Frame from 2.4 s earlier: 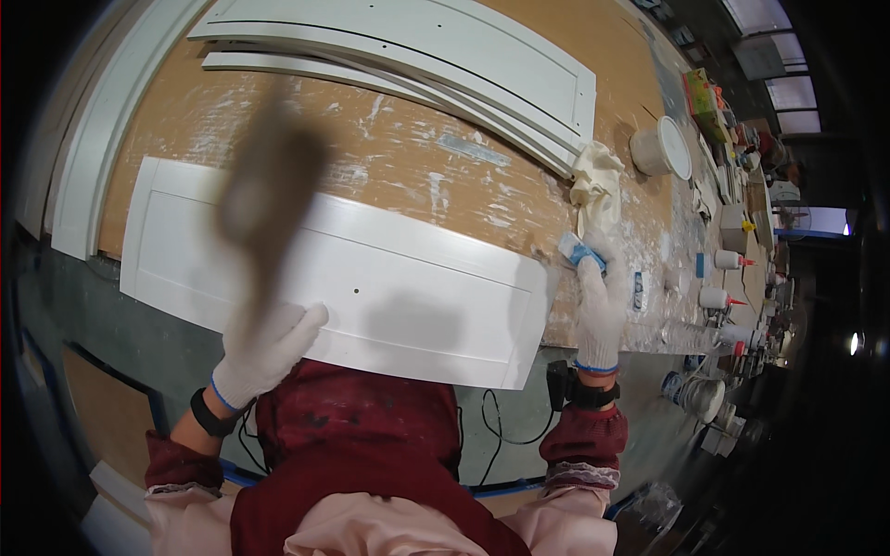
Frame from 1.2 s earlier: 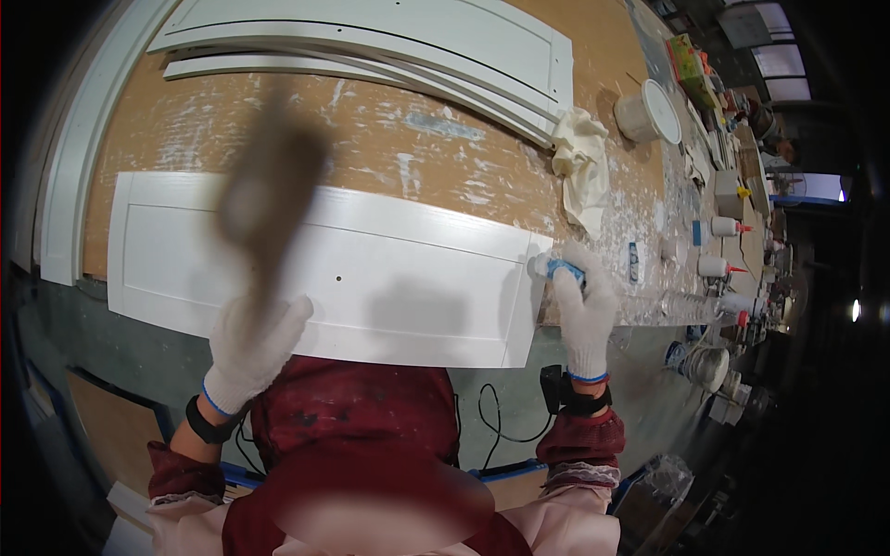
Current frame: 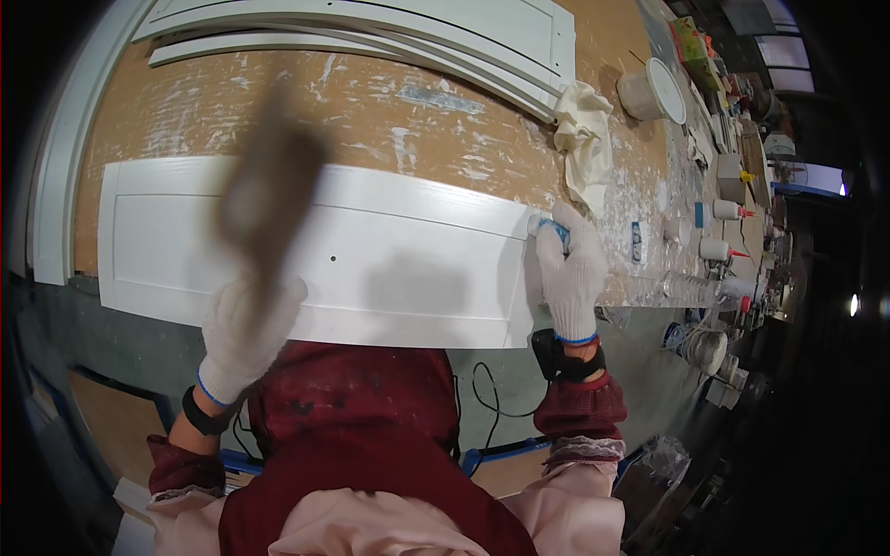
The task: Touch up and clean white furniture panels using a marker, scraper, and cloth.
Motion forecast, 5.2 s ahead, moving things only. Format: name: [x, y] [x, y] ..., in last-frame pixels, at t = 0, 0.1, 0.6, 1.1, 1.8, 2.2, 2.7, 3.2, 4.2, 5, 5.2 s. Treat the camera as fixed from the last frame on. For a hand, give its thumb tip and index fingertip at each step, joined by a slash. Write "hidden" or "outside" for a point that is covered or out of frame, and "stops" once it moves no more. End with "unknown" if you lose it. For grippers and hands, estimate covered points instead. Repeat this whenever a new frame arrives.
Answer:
white cabinet door panel: [313, 254] [315, 254] [320, 244] [321, 238] [323, 236] [312, 229] [280, 216] [229, 220] [219, 204] stops
small blue touch-up marker: [552, 231] [553, 233] [567, 252] [553, 233] [540, 291] [550, 315] [476, 292] [258, 202] [166, 146] [177, 119] [174, 128]
left hand: [275, 306]/[291, 281] [277, 304]/[294, 279] [282, 295]/[303, 271] [284, 287]/[304, 261] [284, 284]/[306, 259] [309, 289]/[322, 269] [318, 301]/[328, 278] [266, 329]/[258, 303] [253, 295]/[247, 269] stops
right hand: [542, 230]/[553, 208] [544, 234]/[553, 212] [561, 260]/[568, 234] [546, 242]/[556, 212] [537, 302]/[538, 268] [541, 327]/[543, 296] [471, 313]/[470, 267] [246, 235]/[261, 166] [164, 167]/[162, 122] [166, 137]/[183, 102] [159, 144]/[182, 102]

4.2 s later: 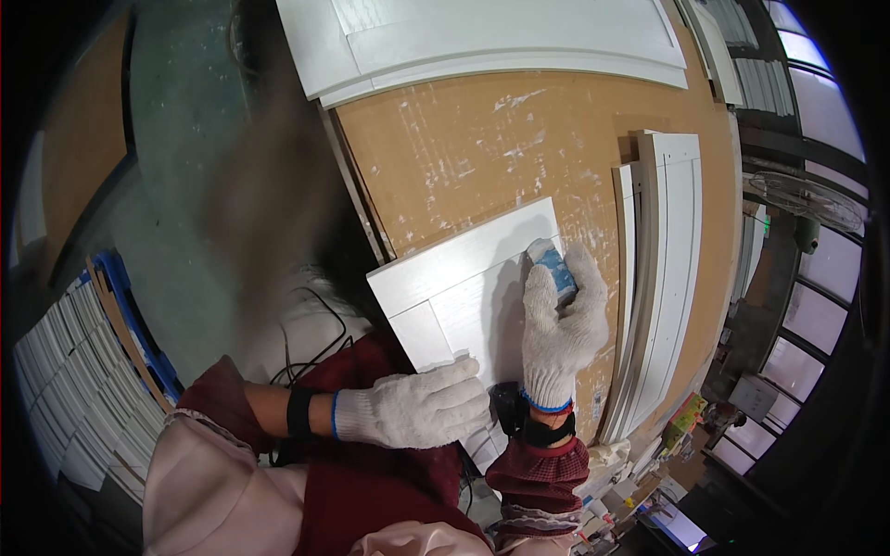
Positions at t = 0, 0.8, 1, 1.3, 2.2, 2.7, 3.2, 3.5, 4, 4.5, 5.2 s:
white cabinet door panel: [494, 327] [502, 333] [503, 334] [502, 337] [503, 333] [501, 333] [525, 376] [517, 396] [517, 409] [506, 390] [510, 349]
small blue touch-up marker: [552, 270] [580, 281] [577, 293] [566, 285] [583, 250] [582, 255] [458, 369] [444, 392] [440, 330] [436, 258] [434, 303]
cream wiping cloth: [606, 461] [606, 461] [606, 461] [606, 461] [606, 461] [606, 461] [606, 461] [606, 461] [591, 447] [551, 358] [520, 224]
left hand: [455, 416]/[476, 405] [454, 415]/[475, 405] [452, 412]/[475, 402] [452, 408]/[470, 398] [454, 408]/[474, 402] [452, 409]/[471, 403] [431, 440]/[456, 415] [451, 410]/[459, 382] [418, 294]/[422, 289] [438, 266]/[445, 243] [439, 285]/[448, 271]
right hand: [529, 271]/[572, 249] [569, 285]/[587, 265] [570, 295]/[592, 276] [548, 290]/[581, 268] [571, 246]/[587, 237] [571, 257]/[588, 241] [478, 403]/[518, 369] [497, 468]/[544, 442] [591, 443]/[608, 439] [544, 375]/[561, 354] [515, 213]/[535, 193]

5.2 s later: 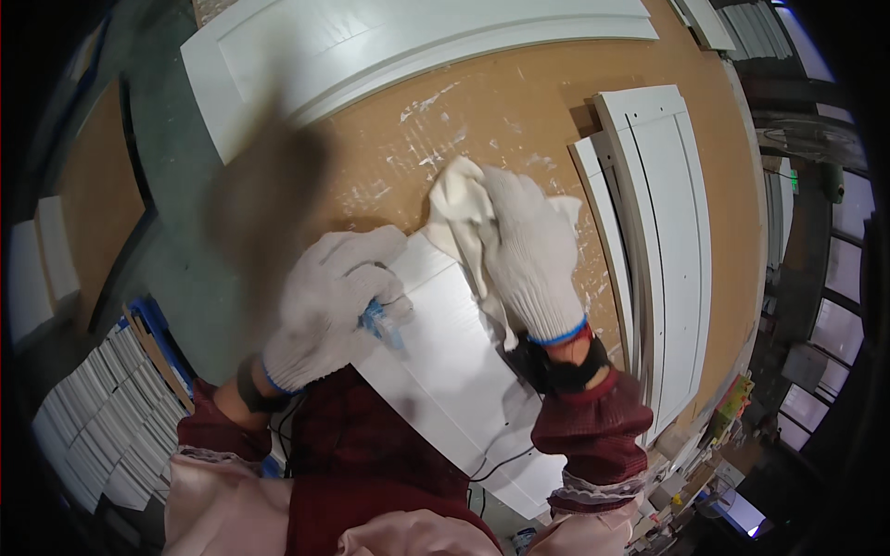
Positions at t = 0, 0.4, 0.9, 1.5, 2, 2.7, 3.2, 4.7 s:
small blue touch-up marker: [380, 324] [381, 337] [382, 331] [381, 332] [378, 329] [387, 338] [385, 331] [400, 327]
cream wiping cloth: [469, 229] [510, 298] [542, 354] [523, 324] [493, 278] [523, 324] [526, 296] [570, 283]
right hand: [461, 219]/[481, 193] [527, 294]/[522, 256] [540, 348]/[545, 315] [514, 320]/[530, 287] [481, 278]/[505, 249] [524, 322]/[527, 284] [528, 286]/[527, 245] [562, 278]/[572, 250]

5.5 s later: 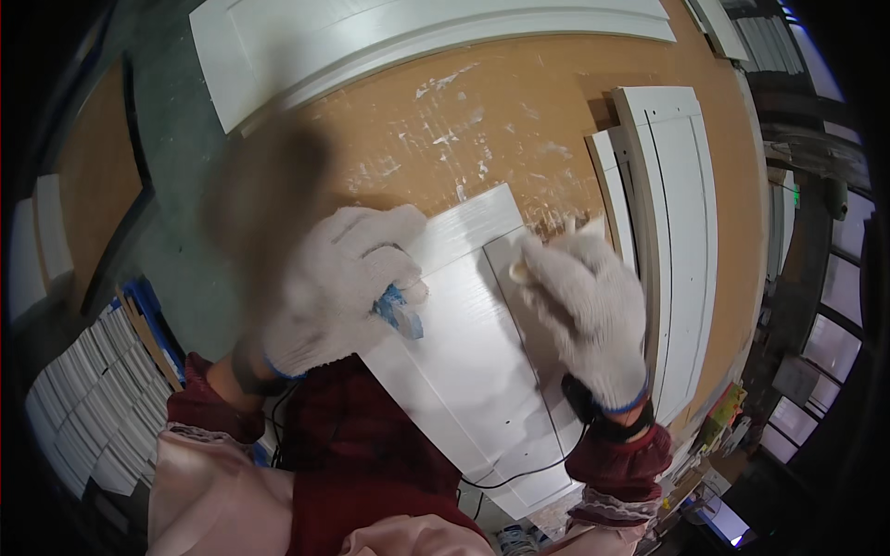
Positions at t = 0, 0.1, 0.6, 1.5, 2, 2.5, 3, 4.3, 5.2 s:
white cabinet door panel: [480, 361] [480, 364] [471, 360] [489, 373] [481, 386] [488, 392] [493, 391] [465, 409] [501, 382]
small blue touch-up marker: [398, 311] [404, 318] [408, 328] [392, 301] [400, 281] [277, 282] [326, 245] [302, 232] [429, 441]
cream wiping cloth: [556, 271] [550, 222] [550, 210] [562, 264] [553, 289] [517, 458] [472, 336] [454, 256] [433, 291]
left hand: [405, 293]/[401, 279] [407, 301]/[405, 284] [407, 311]/[408, 289] [400, 290]/[395, 277] [410, 275]/[405, 260] [320, 286]/[310, 267] [350, 246]/[335, 241] [338, 241]/[337, 243] [441, 413]/[463, 398]
right hand: [523, 288]/[524, 255] [515, 243]/[506, 222] [495, 240]/[488, 229] [502, 270]/[507, 261] [521, 286]/[525, 266] [481, 468]/[480, 448] [366, 336]/[366, 321] [365, 251]/[366, 231] [375, 322]/[342, 288]

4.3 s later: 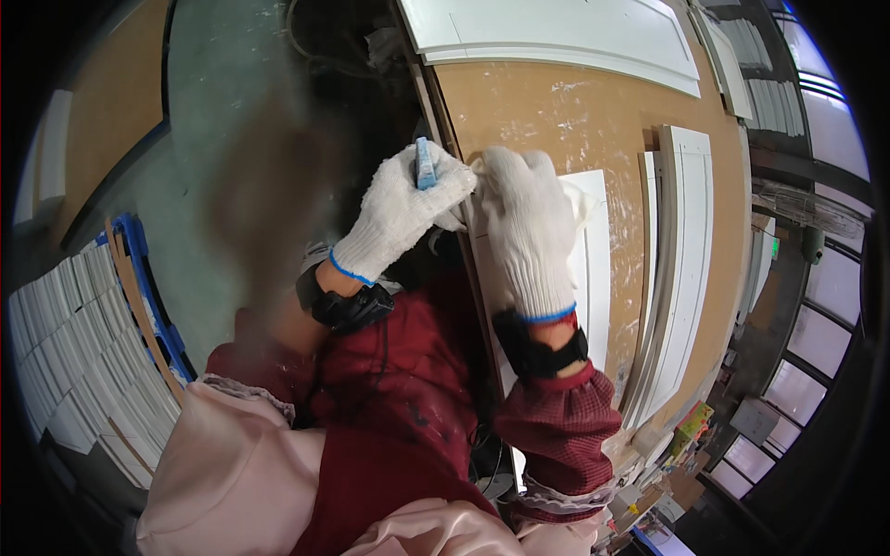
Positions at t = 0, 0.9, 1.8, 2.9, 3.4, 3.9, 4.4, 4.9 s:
white cabinet door panel: [549, 334] [547, 333] [536, 338] [536, 374] [543, 360] [524, 339] [515, 325] [507, 323]
small blue touch-up marker: [424, 164] [477, 389] [465, 382] [454, 365] [464, 345] [448, 304] [437, 291] [427, 317]
cream wiping cloth: [556, 208] [545, 235] [554, 267] [497, 445] [503, 476] [532, 506] [666, 401] [675, 384]
left hand: [464, 177]/[452, 182] [489, 363]/[512, 347] [472, 359]/[481, 353] [468, 355]/[480, 350] [487, 332]/[490, 322] [455, 302]/[473, 295] [443, 293]/[456, 281] [430, 309]/[451, 307]
right hand: [479, 193]/[486, 177] [475, 255]/[461, 217] [472, 254]/[472, 239] [502, 446]/[511, 439] [507, 471]/[519, 465] [546, 496]/[559, 488] [652, 446]/[678, 443] [600, 402]/[608, 393]

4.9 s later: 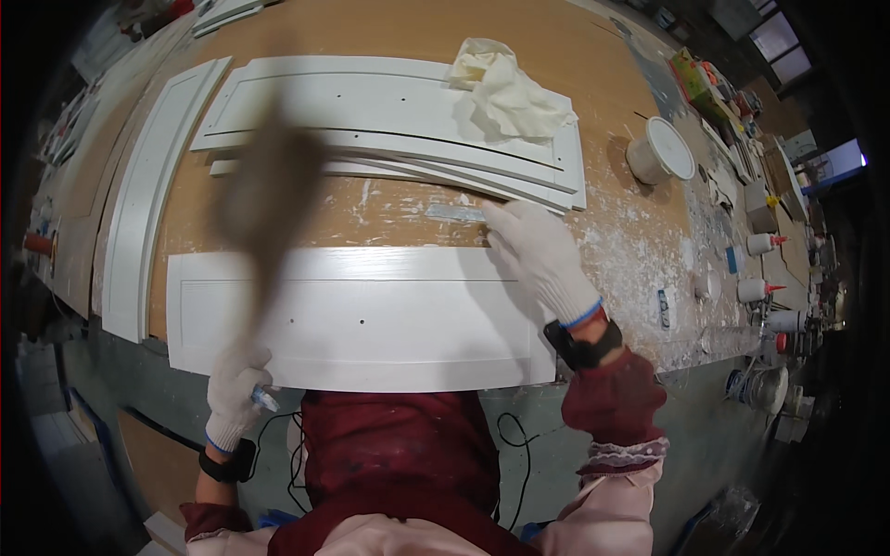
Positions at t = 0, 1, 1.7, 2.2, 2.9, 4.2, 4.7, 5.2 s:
white cabinet door panel: [341, 320] [352, 316] [423, 294] [421, 292] [408, 295] [397, 296] stops
small blue touch-up marker: [264, 399] [269, 396] [356, 386] [360, 385] [360, 385] [349, 393] [259, 398] [261, 403]
thin metal scraper blade: [456, 213] [555, 248] [601, 326] [454, 345] [496, 341] [386, 397] [340, 403] [333, 365]
left hand: [273, 389]/[257, 381] [277, 386]/[260, 377] [360, 376]/[343, 366] [364, 377]/[347, 362] [347, 355]/[357, 352] [356, 378]/[336, 367] [265, 365]/[245, 373] [265, 365]/[247, 374]
right hand: [492, 236]/[488, 219] [570, 277]/[566, 264] [601, 343]/[607, 324] [478, 367]/[470, 344] [507, 369]/[498, 340] [425, 402]/[402, 384] [373, 411]/[352, 394] [358, 380]/[343, 361]

